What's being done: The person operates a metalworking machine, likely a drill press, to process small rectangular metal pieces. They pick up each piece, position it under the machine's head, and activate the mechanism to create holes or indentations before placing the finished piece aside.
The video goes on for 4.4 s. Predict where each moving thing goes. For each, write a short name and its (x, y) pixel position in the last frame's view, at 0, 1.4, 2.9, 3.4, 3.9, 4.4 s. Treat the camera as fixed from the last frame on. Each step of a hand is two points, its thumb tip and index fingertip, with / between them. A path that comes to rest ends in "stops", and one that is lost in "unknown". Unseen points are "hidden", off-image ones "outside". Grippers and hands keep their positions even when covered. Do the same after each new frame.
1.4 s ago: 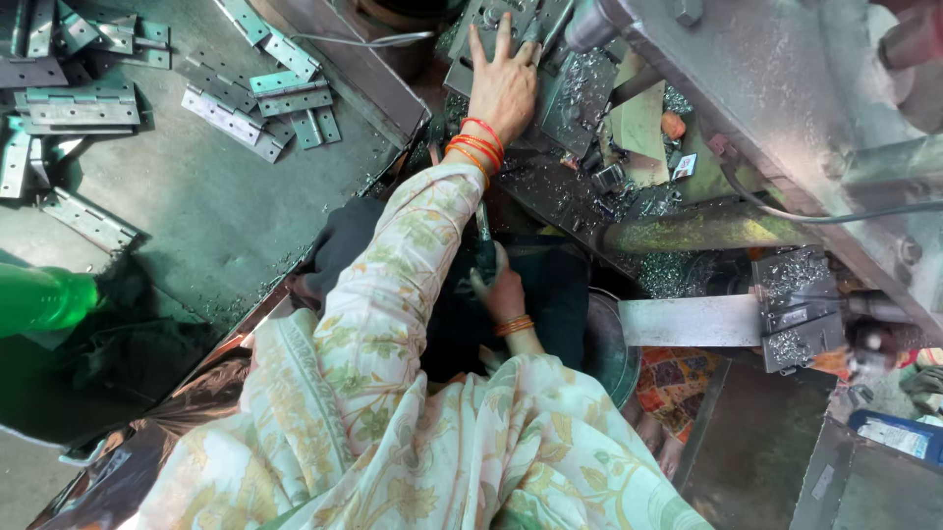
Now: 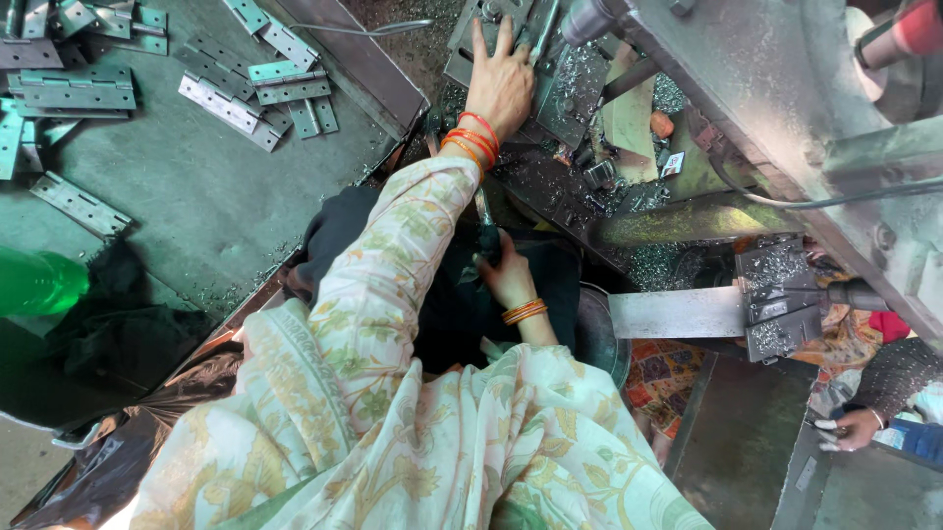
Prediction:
steel butt hinge: (542, 35) (584, 146) (536, 57) (537, 60) (537, 58) (547, 52)
left hand: (525, 80)/(524, 66) (551, 125)/(555, 111) (528, 97)/(522, 87) (530, 98)/(522, 85) (518, 99)/(518, 83) (523, 83)/(524, 64)
right hand: (478, 260)/(498, 229) (587, 168)/(596, 162) (475, 260)/(502, 221) (469, 260)/(494, 229) (483, 250)/(507, 220) (478, 257)/(502, 223)

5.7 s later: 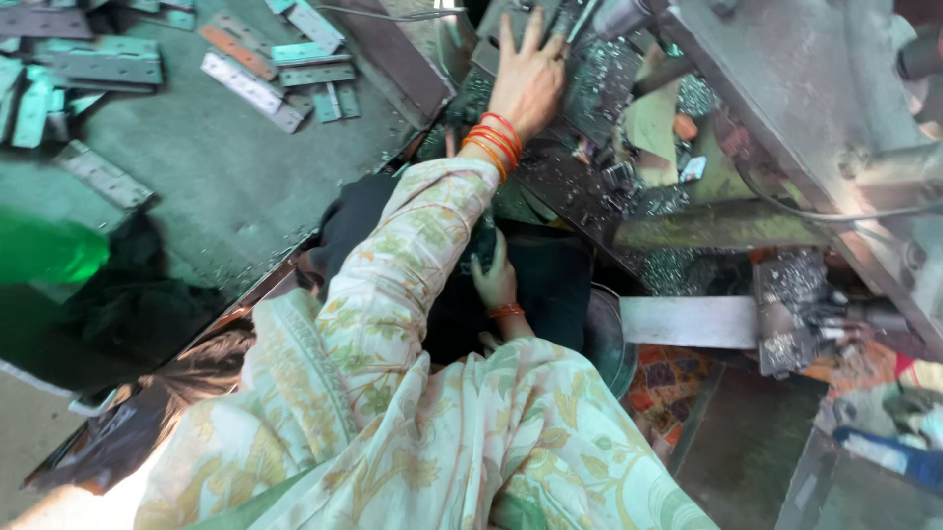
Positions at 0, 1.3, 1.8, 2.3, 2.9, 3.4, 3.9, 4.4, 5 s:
steel butt hinge: (240, 44) (240, 44) (232, 12) (243, 99) (240, 132) (209, 140) (212, 142) (218, 145) (234, 113)
shiny silver hinge: (250, 88) (250, 88) (221, 92) (214, 176) (257, 240) stops
machine lever with black grip: (485, 241) (486, 225) (489, 227) (487, 232) (484, 232) (476, 235) (486, 251) (491, 265) (511, 269)
left hand: (557, 76)/(562, 51) (284, 19)/outside (278, 48)/(257, 28) (291, 149)/(270, 132) (291, 200)/(280, 176) (268, 225)/(253, 192) (282, 190)/(277, 157) (299, 158)/(275, 122) (263, 120)/(241, 82)
right hand: (475, 257)/(501, 227) (476, 241)/(493, 208) (478, 243)/(498, 209) (476, 247)/(495, 217) (475, 251)/(500, 223) (463, 257)/(495, 227) (472, 276)/(504, 245) (478, 293)/(510, 259) (496, 293)/(527, 258)

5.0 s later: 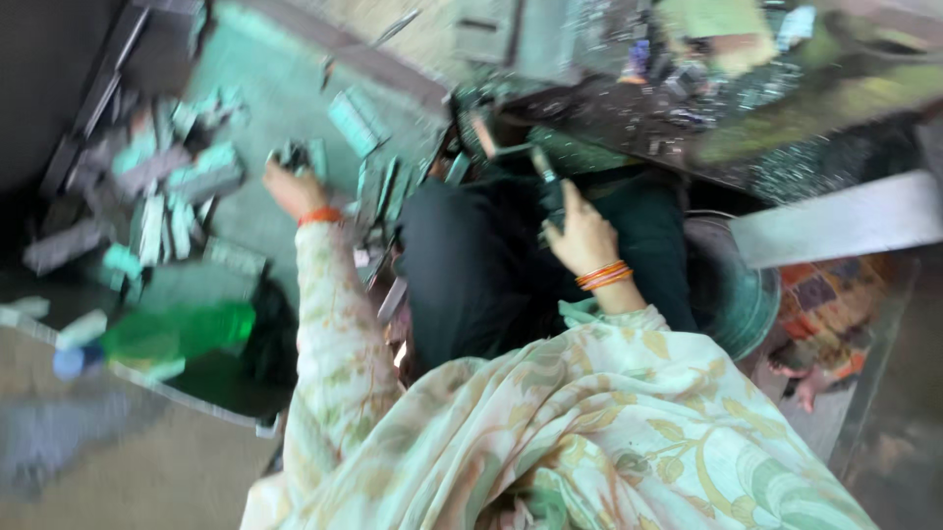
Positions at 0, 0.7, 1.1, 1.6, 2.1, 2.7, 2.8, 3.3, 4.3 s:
steel butt hinge: (301, 158) (406, 111) (504, 34) (529, 4) outside outside outside outside outside
machine lever with black grip: (553, 199) (540, 197) (537, 193) (536, 195) (535, 211) (537, 204) stops
left hand: (297, 161)/(268, 141) (382, 121)/(375, 72) (485, 52)/(483, 12) (519, 52)/(512, 23) (539, 41)/outside (528, 13)/outside (529, 13)/outside outside outside
right hand: (545, 228)/(566, 181) (533, 219)/(556, 171) (528, 214)/(549, 164) (528, 212)/(552, 169) (531, 226)/(551, 186) stops

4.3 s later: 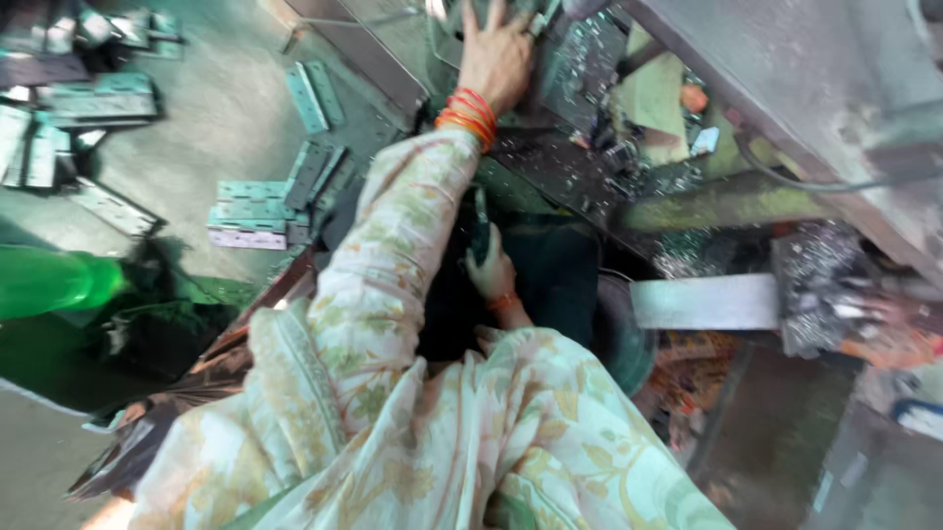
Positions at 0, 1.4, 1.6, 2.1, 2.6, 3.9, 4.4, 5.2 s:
steel butt hinge: (542, 21) (528, 105) (565, 101) (525, 63) (526, 61) (533, 29) (548, 14) hidden
machine lever with black grip: (480, 238) (493, 237) (493, 237) (486, 242) (480, 246) (473, 250) (489, 239) (495, 223)
left hand: (519, 53)/(523, 32) (504, 101)/(508, 74) (516, 89)/(521, 60) (505, 104)/(504, 84) (510, 95)/(511, 79) (514, 62)/(516, 39) (521, 64)/(524, 35) (422, 97)/(418, 67)
right hand: (463, 253)/(488, 224) (532, 175)/(549, 151) (569, 123)/(586, 106) (519, 143)/(525, 119) (470, 257)/(496, 224) (465, 259)/(489, 228) (479, 258)/(503, 222) (485, 237)/(505, 207)

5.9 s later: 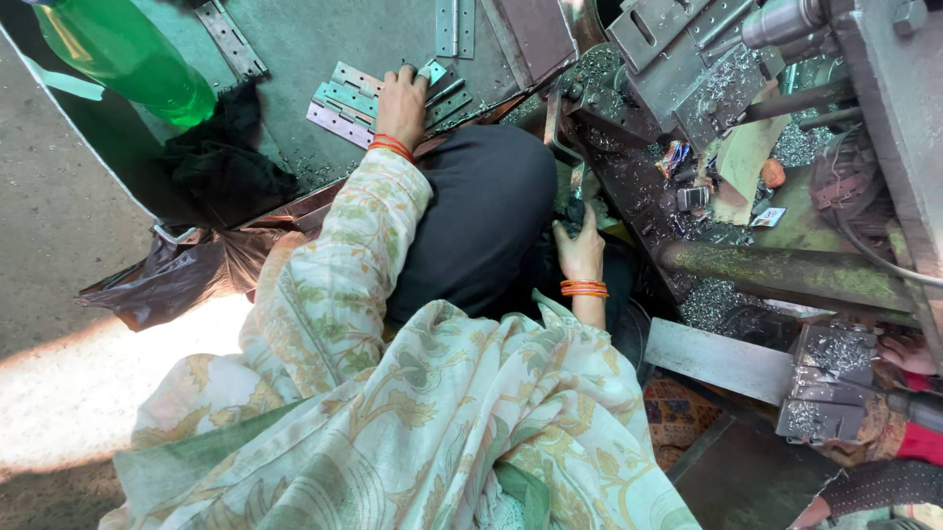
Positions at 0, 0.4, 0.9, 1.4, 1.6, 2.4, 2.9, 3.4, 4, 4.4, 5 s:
steel butt hinge: (429, 77) (406, 70) (413, 68) (432, 55) outside (683, 63) (694, 44) (701, 48) (697, 41) (703, 39) (709, 29)
machine lever with black grip: (573, 215) (576, 215) (573, 214) (564, 208) (565, 210) (556, 212) (550, 211) (552, 215) (549, 211) (554, 212) (546, 214)
left hand: (417, 107)/(423, 85) (395, 89)/(394, 58) (393, 86)/(406, 57) (425, 50)/(416, 11) (525, 30)/outside (654, 91)/(652, 76) (661, 90)/(654, 78) (665, 88)/(660, 74) (666, 92)/(662, 72) (662, 80)/(661, 65) (671, 57)/(683, 33)
right hand: (558, 223)/(589, 203) (557, 222)/(586, 202) (555, 222)/(584, 202) (552, 217)/(584, 196) (549, 219)/(582, 199) (541, 221)/(577, 200) (535, 221)/(569, 201) (535, 216)/(567, 198) (537, 216)/(571, 197) (538, 216)/(574, 195) (532, 217)/(566, 200)

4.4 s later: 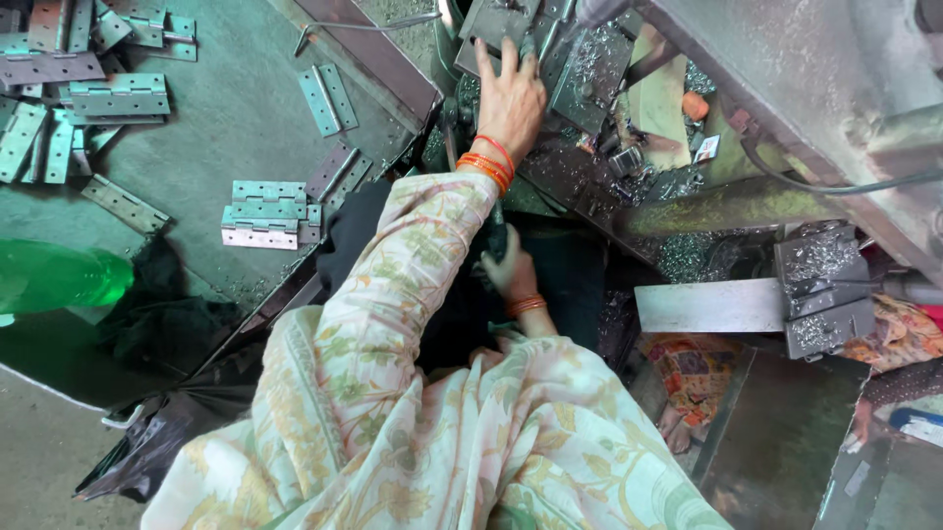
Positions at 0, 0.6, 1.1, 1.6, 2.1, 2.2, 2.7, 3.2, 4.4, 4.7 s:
steel butt hinge: (548, 44) (551, 33) (560, 36) (553, 31) (567, 23) (554, 23) (533, 86) (543, 86) (534, 58) (537, 52)
machine lever with black grip: (495, 238) (490, 242) (495, 252) (498, 243) (498, 249) (497, 238) (502, 230) (521, 218) (504, 227) (501, 228)
left hand: (531, 91)/(526, 77) (531, 67)/(532, 40) (533, 61)/(537, 33) (531, 56)/(538, 27) (543, 48)/(550, 22) (537, 56)/(539, 30) (510, 124)/(509, 111) (521, 95)/(518, 82) (524, 100)/(514, 92) (525, 95)/(517, 89)
right hand: (481, 248)/(507, 215) (477, 250)/(502, 221) (477, 253)/(501, 226) (487, 255)/(508, 226) (482, 254)/(506, 225) (485, 254)/(507, 225) (492, 245)/(515, 219) (515, 216)/(532, 194) (493, 246)/(515, 204) (490, 253)/(516, 211)

